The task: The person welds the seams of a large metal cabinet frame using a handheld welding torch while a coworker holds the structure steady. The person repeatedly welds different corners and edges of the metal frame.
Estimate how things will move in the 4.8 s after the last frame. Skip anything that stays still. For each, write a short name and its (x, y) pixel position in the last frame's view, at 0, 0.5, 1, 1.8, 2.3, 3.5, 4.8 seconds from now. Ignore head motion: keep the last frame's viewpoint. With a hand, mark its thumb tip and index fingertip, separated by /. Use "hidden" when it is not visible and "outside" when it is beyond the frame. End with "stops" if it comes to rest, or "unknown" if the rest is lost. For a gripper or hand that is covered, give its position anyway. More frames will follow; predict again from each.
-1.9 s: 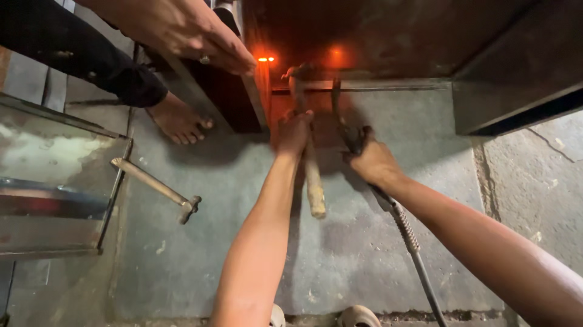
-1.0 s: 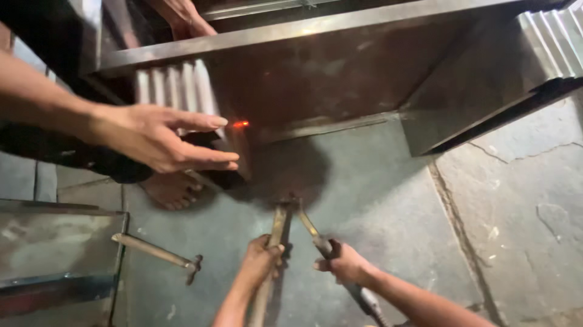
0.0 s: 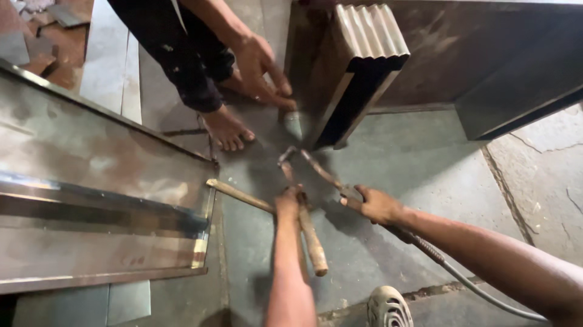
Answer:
wooden-handled ball-peen hammer: (303, 212) (291, 222) (300, 196) (315, 204) (303, 195) (304, 195) (300, 202)
welding torch with cable: (364, 203) (340, 175) (339, 170) (324, 137) (322, 136) (326, 138) (321, 136)
left hand: (300, 180)/(304, 185) (288, 194)/(289, 196) (298, 168)/(301, 170) (306, 180)/(308, 180) (295, 168)/(298, 171) (294, 166)/(298, 170) (293, 174)/(297, 176)
right hand: (342, 201)/(352, 191) (317, 182)/(325, 172) (314, 167)/(318, 160) (310, 150)/(326, 140) (309, 143)/(314, 138) stops

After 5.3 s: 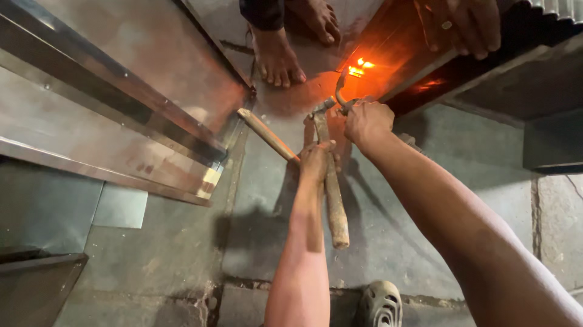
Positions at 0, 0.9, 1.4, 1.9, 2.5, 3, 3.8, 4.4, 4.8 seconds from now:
wooden-handled ball-peen hammer: (329, 173) (333, 168) (339, 166) (336, 167) (345, 156) (342, 161) (326, 163) (308, 154) (321, 167)
welding torch with cable: (366, 115) (379, 113) (392, 99) (390, 98) (397, 94) (398, 92) (389, 101) (370, 102) (381, 105)
left hand: (334, 140)/(334, 146) (336, 138)/(337, 142) (342, 134)/(344, 137) (340, 135)/(342, 139) (352, 124)/(352, 129) (347, 130)/(349, 135) (336, 124)/(335, 126) (317, 122)/(319, 122) (335, 128)/(335, 130)
right hand: (355, 120)/(361, 114) (368, 118)/(372, 118) (379, 106)/(383, 104) (376, 102)/(382, 97) (380, 94)/(387, 92) (381, 99)/(388, 93) (361, 96)/(376, 94) (347, 105)/(370, 99) (359, 112)/(380, 106)

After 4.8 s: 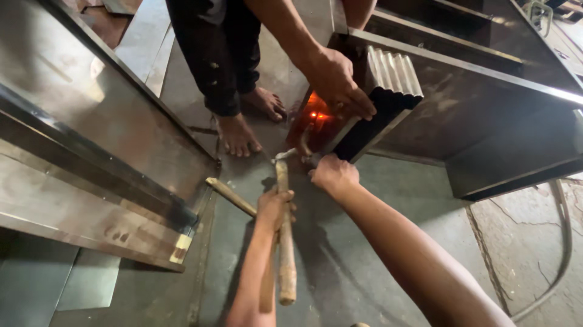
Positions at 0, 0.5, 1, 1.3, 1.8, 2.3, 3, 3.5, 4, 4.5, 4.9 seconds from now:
wooden-handled ball-peen hammer: (285, 225) (298, 215) (297, 211) (298, 217) (298, 217) (296, 217) (281, 221) (275, 178) (265, 184) (259, 199) (259, 202)
welding torch with cable: (326, 166) (338, 147) (353, 141) (349, 139) (350, 137) (355, 136) (343, 144) (327, 154) (318, 170) (326, 187) (324, 184)
left hand: (292, 189)/(292, 191) (303, 181)/(305, 187) (297, 180)/(299, 184) (300, 187)/(302, 191) (300, 185)/(302, 191) (297, 186)/(300, 191) (285, 189)/(289, 193) (291, 171)/(292, 170) (277, 181)/(276, 178) (264, 186)/(266, 194) (268, 184)/(270, 193)
right hand: (309, 173)/(326, 167) (318, 156)/(337, 145) (346, 153)/(353, 145) (342, 148)/(350, 143) (340, 143)/(349, 138) (340, 143)/(350, 137) (333, 147)/(337, 142) (321, 158)/(325, 154) (311, 181)/(316, 154) (310, 197)/(327, 182) (305, 193)/(325, 182)

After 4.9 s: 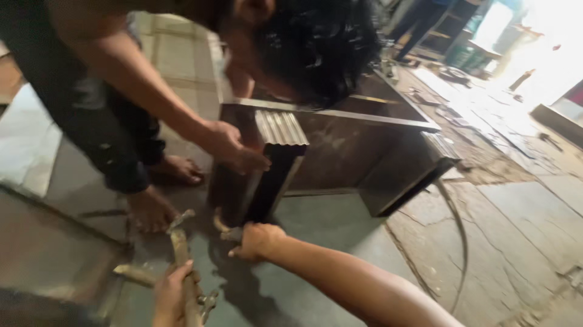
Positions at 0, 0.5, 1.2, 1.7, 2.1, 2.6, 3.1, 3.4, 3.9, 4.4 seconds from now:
wooden-handled ball-peen hammer: (186, 277) (204, 297) (191, 274) (191, 267) (203, 270) (212, 264) (213, 264) (213, 273) (207, 273) (203, 281)
welding torch with cable: (251, 239) (257, 246) (255, 232) (248, 236) (245, 229) (252, 216) (253, 211) (254, 208) (257, 235) (251, 255)
left hand: (192, 255)/(197, 264) (200, 263)/(203, 264) (202, 241)/(203, 244) (203, 231)/(201, 233) (212, 235)/(210, 239) (219, 230)/(217, 233) (224, 231)/(222, 234) (222, 238)/(221, 242) (215, 234)/(216, 239) (211, 240)/(214, 242)
right hand: (232, 253)/(251, 236) (232, 247)/(254, 240) (231, 222)/(245, 215) (226, 225)/(245, 214) (223, 218)/(249, 214) (233, 216)/(254, 207) (234, 217)/(256, 204) (235, 217)/(255, 207) (231, 227)/(252, 215) (225, 257)/(241, 252)

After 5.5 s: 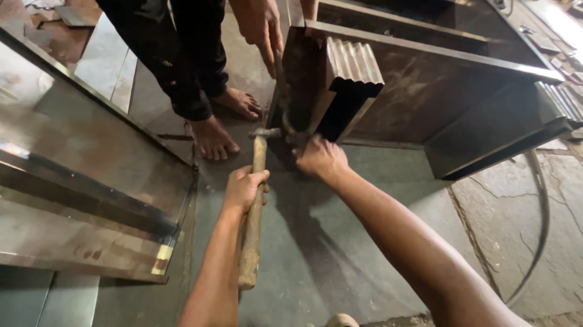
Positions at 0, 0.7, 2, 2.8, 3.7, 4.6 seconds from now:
wooden-handled ball-peen hammer: (255, 207) (258, 208) (259, 204) (233, 216) stops
welding torch with cable: (312, 148) (311, 141) (313, 139) (329, 213) (320, 208) (319, 201)
left hand: (266, 171)/(265, 178) (268, 175)/(268, 179) (271, 173)/(270, 178) (244, 183)/(244, 189) stops
right hand: (295, 151)/(311, 146) (295, 147)/(317, 135) (294, 145)/(317, 135) (303, 207)/(320, 199) (291, 201)/(288, 185) (291, 186)/(301, 186)

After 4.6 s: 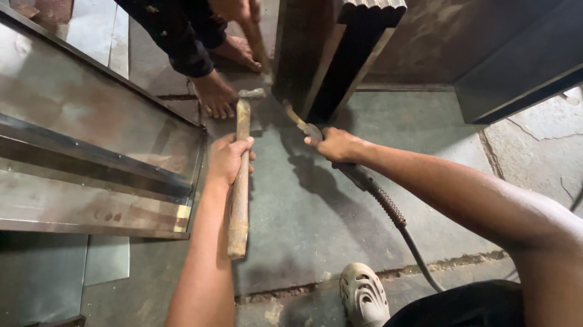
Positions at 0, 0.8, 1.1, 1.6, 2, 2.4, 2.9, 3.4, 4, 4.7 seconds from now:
wooden-handled ball-peen hammer: (241, 171) (250, 179) (249, 182) (261, 184) (268, 180) (311, 180) (439, 221) (534, 115) (508, 111) outside
welding torch with cable: (334, 153) (339, 163) (337, 169) (337, 175) (334, 177) (382, 198) outside outside outside outside
left hand: (250, 139)/(250, 145) (258, 149)/(258, 155) (258, 153)/(257, 158) (269, 158)/(270, 161) (276, 157)/(274, 159) (308, 158)/(306, 162) (460, 206)/(451, 206) (551, 119)/(542, 108) (504, 122)/(507, 110) outside
right hand: (303, 138)/(314, 138) (313, 168)/(327, 160) (315, 174)/(327, 166) (315, 177)/(325, 166) (314, 177)/(322, 162) (365, 203)/(368, 200) (573, 226)/(580, 233) outside (575, 179)/(575, 189) outside

